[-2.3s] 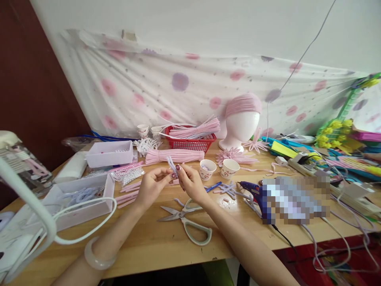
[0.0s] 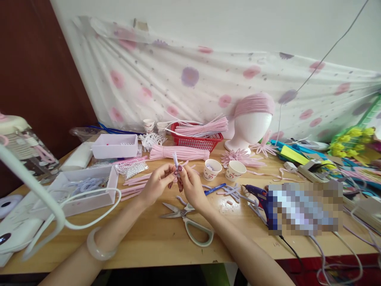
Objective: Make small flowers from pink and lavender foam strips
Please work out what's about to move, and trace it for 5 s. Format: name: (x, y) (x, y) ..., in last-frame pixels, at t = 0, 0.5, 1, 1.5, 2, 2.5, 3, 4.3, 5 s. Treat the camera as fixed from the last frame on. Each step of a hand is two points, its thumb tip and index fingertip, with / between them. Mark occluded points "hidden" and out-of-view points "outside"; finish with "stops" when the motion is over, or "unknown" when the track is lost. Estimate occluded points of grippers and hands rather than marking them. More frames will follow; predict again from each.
small lavender strip flower: (177, 167) (176, 171) (177, 170) (180, 170) (178, 167) (180, 170) (181, 168) (179, 168) (181, 180)
left hand: (183, 174)/(178, 177) (179, 175)/(179, 178) (182, 172)/(181, 178) (181, 171)/(181, 178) (170, 168)/(172, 176) (178, 172)/(185, 182) (178, 173)/(187, 174) (182, 173)/(179, 171) (186, 186)/(185, 183)
right hand: (180, 166)/(179, 179) (179, 167)/(179, 179) (178, 167)/(178, 179) (183, 164)/(183, 179) (182, 165)/(187, 183) (184, 166)/(187, 184) (188, 163)/(183, 178) (185, 162)/(186, 174) (176, 170)/(181, 179)

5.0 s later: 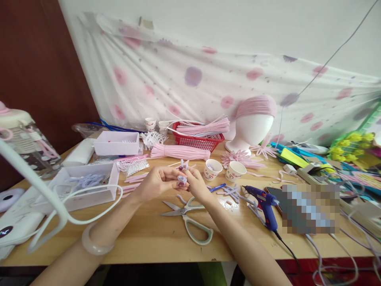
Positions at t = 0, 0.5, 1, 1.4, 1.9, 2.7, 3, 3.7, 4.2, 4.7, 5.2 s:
small lavender strip flower: (182, 179) (184, 179) (171, 181) (170, 184) (172, 185) (176, 166) (178, 166) (179, 168) stops
left hand: (187, 184)/(186, 182) (186, 185)/(188, 179) (190, 182)/(192, 168) (185, 175)/(193, 178) (190, 181)/(196, 183) (175, 170)/(179, 166) (176, 170)/(180, 170) (178, 171)/(177, 172) (175, 169)/(177, 173) (174, 172)/(177, 173) (175, 174)/(177, 180)
right hand: (178, 168)/(182, 178) (181, 169)/(184, 175) (170, 173)/(178, 185) (171, 177)/(176, 191) (172, 182)/(179, 191) (179, 164)/(180, 175) (180, 166)/(178, 175) (181, 164)/(181, 175) (181, 165)/(183, 170) stops

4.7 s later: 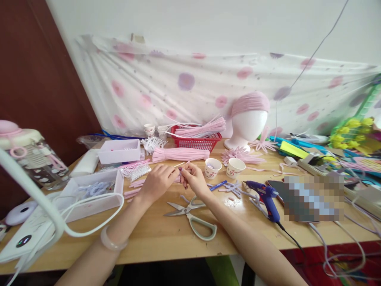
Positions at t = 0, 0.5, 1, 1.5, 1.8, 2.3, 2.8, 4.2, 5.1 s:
left hand: (175, 173)/(178, 174) (176, 175)/(178, 181) (178, 171)/(177, 179) (180, 171)/(177, 177) (178, 169)/(176, 176) (183, 171)/(182, 178) (177, 172)/(174, 181) (176, 167)/(174, 176) (178, 168)/(180, 180)
right hand: (179, 167)/(183, 172) (179, 168)/(182, 173) (181, 167)/(182, 169) (180, 170)/(183, 169) (184, 167)/(183, 167) (183, 168)/(187, 166) (185, 163)/(185, 170) (178, 171)/(178, 184) (184, 168)/(182, 185)

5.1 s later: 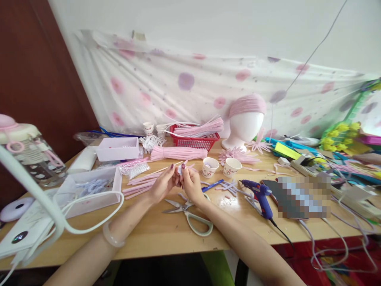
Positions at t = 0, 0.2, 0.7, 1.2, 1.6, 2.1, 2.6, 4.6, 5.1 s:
small lavender strip flower: (180, 170) (179, 170) (176, 169) (177, 167) (177, 166) (182, 196) (182, 209) (164, 175) (165, 178)
left hand: (178, 166)/(179, 178) (180, 170)/(177, 179) (175, 167)/(174, 176) (177, 171)/(176, 177) (177, 168)/(175, 174) (183, 198)/(180, 195) (183, 205)/(181, 209) (164, 177)/(163, 172) (164, 178)/(165, 175)
right hand: (183, 166)/(180, 182) (182, 166)/(179, 183) (182, 165)/(179, 182) (180, 166)/(180, 179) (182, 163)/(180, 178) (193, 194)/(186, 196) (193, 212)/(182, 209) unknown

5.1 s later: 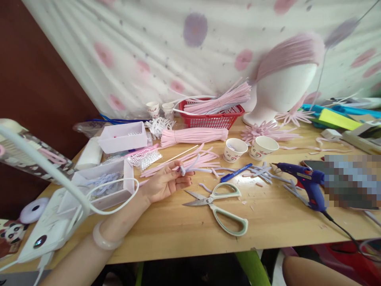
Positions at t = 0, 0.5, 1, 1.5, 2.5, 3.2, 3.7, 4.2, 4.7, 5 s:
small lavender strip flower: (182, 170) (185, 177) (192, 180) (190, 178) (182, 164) (188, 171) stops
scissors with pale green handles: (218, 205) (218, 205) (218, 205) (218, 205) (232, 196) (197, 186) (197, 186) (197, 183) stops
left hand: (182, 171)/(181, 166) (184, 175)/(184, 173) (191, 179)/(192, 173) (193, 179)/(193, 170) (177, 166)/(179, 163) (187, 172)/(187, 168) (188, 173)/(188, 171) (186, 172)/(187, 169) (184, 173)/(187, 170) (184, 174)/(186, 170)

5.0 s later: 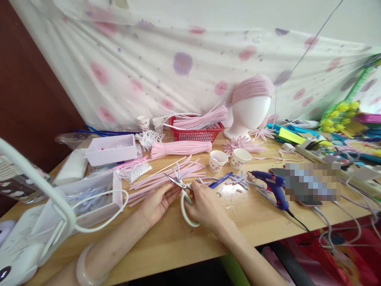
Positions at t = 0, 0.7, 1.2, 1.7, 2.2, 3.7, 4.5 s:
small lavender strip flower: (179, 182) (178, 178) (176, 180) (169, 176) (173, 179) (229, 151) hidden
scissors with pale green handles: (187, 193) (188, 187) (187, 190) (214, 193) (193, 212) (197, 211) (194, 212)
left hand: (173, 185)/(176, 181) (172, 180)/(174, 176) (177, 182)/(176, 176) (167, 179)/(169, 173) (176, 178)/(175, 181) (192, 215)/(193, 217) (166, 183)/(171, 178)
right hand: (189, 198)/(191, 197) (191, 193)/(192, 195) (185, 194)/(192, 196) (214, 197)/(217, 195) (199, 221)/(200, 213) (234, 155)/(231, 157) (227, 179)/(227, 187)

